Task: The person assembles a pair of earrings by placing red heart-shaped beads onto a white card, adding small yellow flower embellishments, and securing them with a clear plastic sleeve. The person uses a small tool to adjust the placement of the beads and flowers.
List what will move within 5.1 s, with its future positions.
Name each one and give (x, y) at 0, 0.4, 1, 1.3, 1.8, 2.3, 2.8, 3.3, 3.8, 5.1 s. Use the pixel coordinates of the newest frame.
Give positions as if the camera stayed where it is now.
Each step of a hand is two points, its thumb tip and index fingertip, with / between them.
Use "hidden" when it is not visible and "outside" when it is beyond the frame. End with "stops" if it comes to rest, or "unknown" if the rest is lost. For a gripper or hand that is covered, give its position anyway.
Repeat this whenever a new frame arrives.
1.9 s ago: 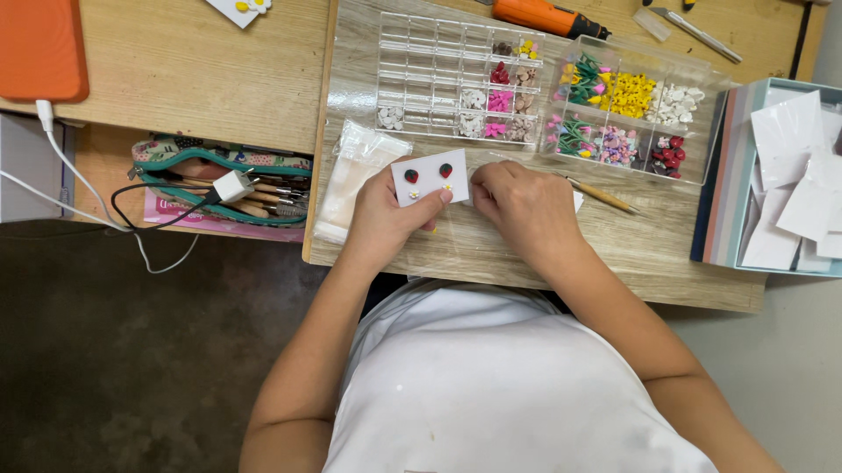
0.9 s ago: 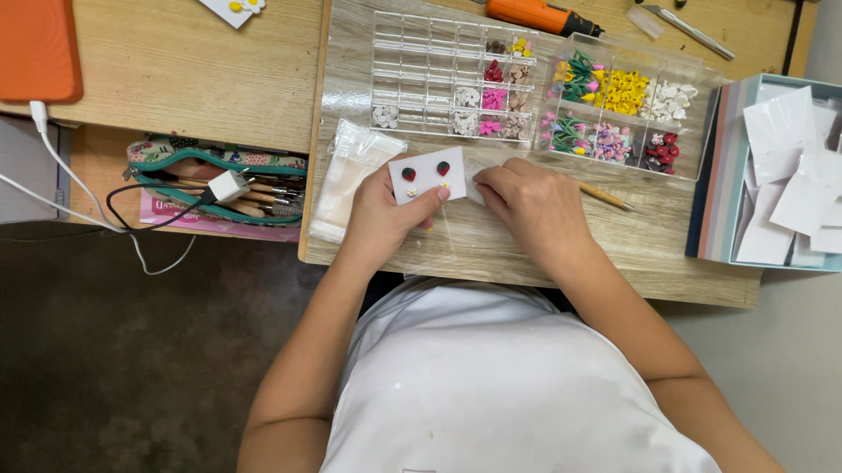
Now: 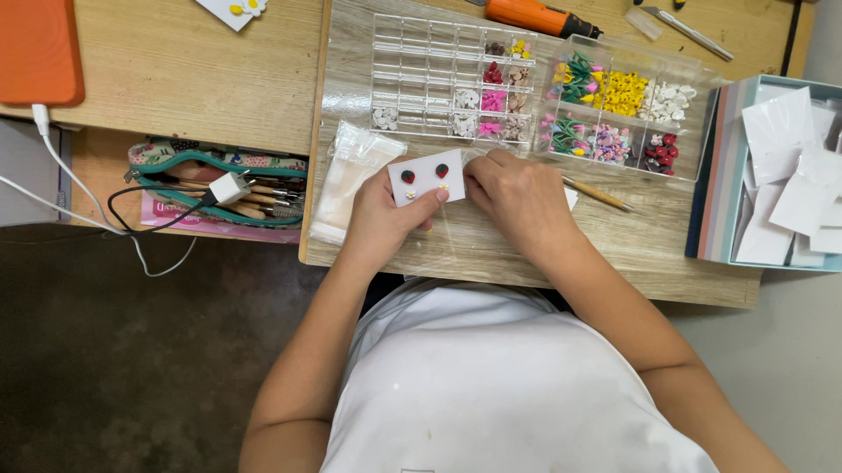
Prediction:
white card with red and flower earrings: (426, 177) (426, 178) (427, 178) (434, 180) (449, 197) (446, 196) (460, 210) (477, 247) stops
left hand: (443, 196)/(436, 179) (445, 198)/(436, 180) (444, 196)/(438, 176) (450, 196)/(443, 184) (472, 211)/(470, 187) (467, 211)/(466, 192) (478, 218)/(477, 200) (500, 258)/(496, 241) (500, 256)/(496, 241) (495, 259)/(488, 239)
right hand: (468, 180)/(476, 178) (472, 182)/(475, 182) (481, 179)/(482, 176) (487, 183)/(490, 179) (497, 186)/(501, 182) (496, 187)/(497, 181) (505, 196)/(502, 196) (509, 231)/(505, 229) (508, 235)/(507, 233) (507, 251)/(507, 245)

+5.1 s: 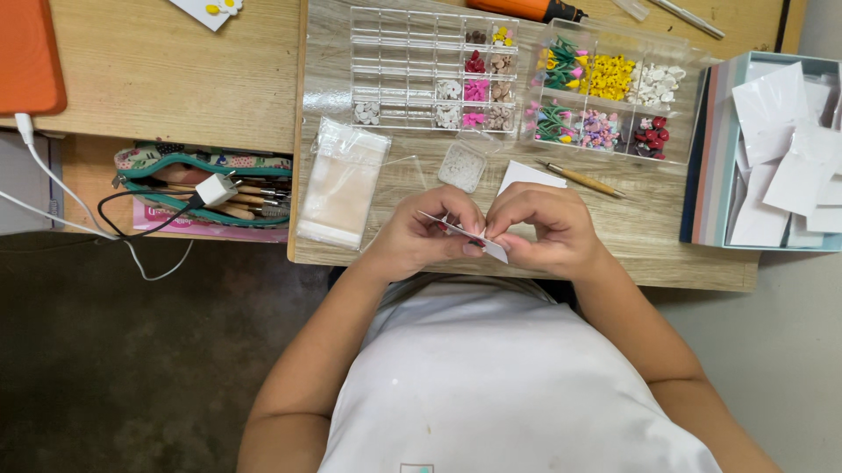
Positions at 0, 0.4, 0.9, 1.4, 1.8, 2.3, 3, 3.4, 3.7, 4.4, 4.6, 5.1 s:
white card with red and flower earrings: (464, 235) (466, 232) (466, 215) (418, 159) (419, 165) (431, 159) (427, 157) (440, 174) (455, 233) (487, 259) stops
left hand: (480, 249)/(473, 230) (484, 248)/(474, 226) (477, 226)/(467, 203) (423, 171)/(416, 163) (402, 170)/(416, 164) (420, 175)/(421, 166) (406, 169)/(407, 155) (413, 177)/(411, 162) (439, 214)/(445, 200) (470, 254)/(469, 238) stops
right hand: (490, 241)/(491, 235) (489, 239)/(490, 234) (488, 221)/(490, 219) (467, 177)/(466, 173) (464, 179)/(466, 174) (471, 182)/(473, 171) (463, 183)/(475, 176) (462, 189)/(472, 181) (485, 211)/(492, 202) (483, 239)/(486, 231) stops

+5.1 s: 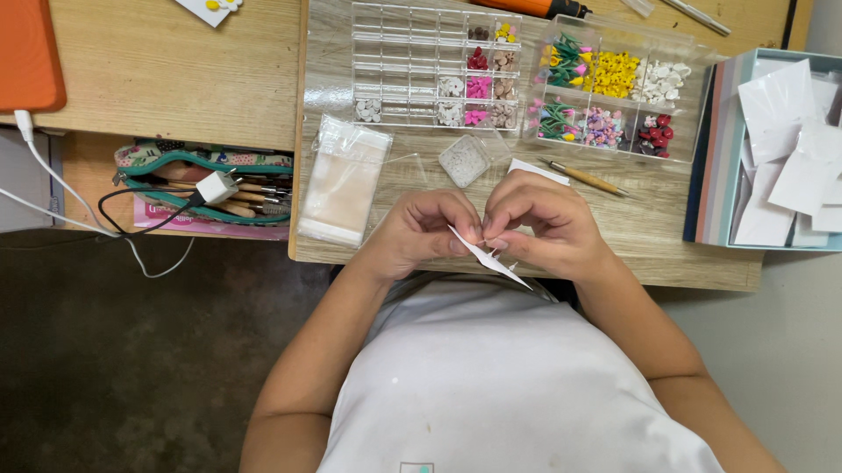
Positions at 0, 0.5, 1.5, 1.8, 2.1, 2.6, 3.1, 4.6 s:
white card with red and flower earrings: (488, 258) (490, 257) (491, 257) (490, 255) (490, 256) (496, 256) (498, 254) (482, 161)
left hand: (471, 251)/(471, 237) (473, 250)/(472, 237) (474, 248)/(474, 235) (477, 246)/(473, 234) (477, 247)/(473, 233) (479, 240)/(473, 223) (476, 236)/(468, 219) (453, 172)/(453, 169)
right hand: (485, 241)/(490, 233) (490, 240)/(493, 232) (492, 240)/(495, 231) (487, 238)/(492, 230) (486, 239)/(489, 231) (489, 236)/(490, 230) (491, 232)/(491, 225) (527, 168)/(515, 156)

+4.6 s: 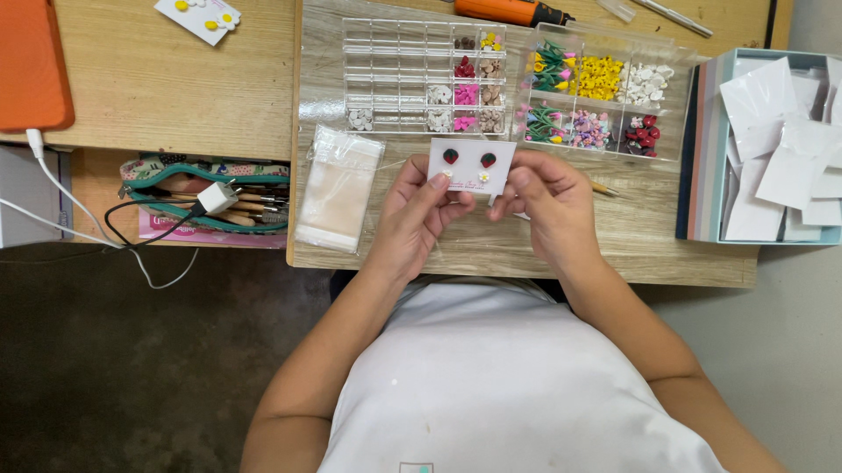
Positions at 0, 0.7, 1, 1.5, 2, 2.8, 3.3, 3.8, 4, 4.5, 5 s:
white card with red and flower earrings: (471, 166) (494, 162) (551, 176) (621, 218) (625, 222) (649, 219) stops
blank white earring card: (525, 175) (525, 175) (525, 175) (525, 175) (525, 175) (549, 193) (536, 192) (532, 197) (534, 197) (521, 174) (521, 174)
left hand: (442, 176)/(443, 173) (453, 175)/(455, 168) (513, 188)/(503, 171) (582, 220)/(582, 210) (576, 218)/(577, 210) (481, 215)/(478, 208) (490, 204)/(482, 191) (507, 195)/(491, 182) (508, 197)/(495, 184) (625, 154)/(622, 148) (620, 133)/(620, 138)
right hand: (515, 171)/(503, 159) (521, 168)/(536, 130) (586, 182)/(599, 155) (637, 230)/(652, 209) (647, 229)/(659, 210) (553, 216)/(565, 196) (533, 221)/(554, 179) (533, 221)/(552, 184) (540, 218)/(556, 183) (657, 143)/(661, 134) (648, 139)/(648, 131)

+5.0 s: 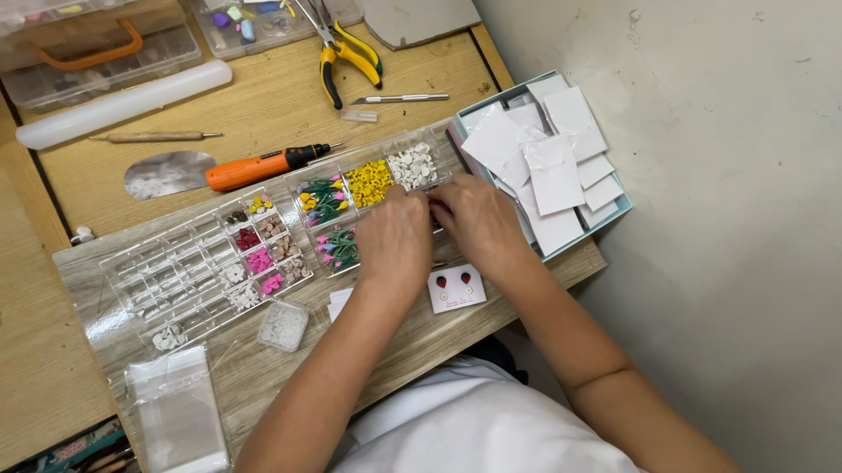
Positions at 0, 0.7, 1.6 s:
blank white earring card: (339, 305) (339, 305) (358, 326)
left hand: (411, 216)/(416, 218) (418, 253)/(410, 255) (331, 353)/(324, 358)
right hand: (437, 209)/(434, 202) (439, 224)/(444, 218) (379, 323)/(373, 317)

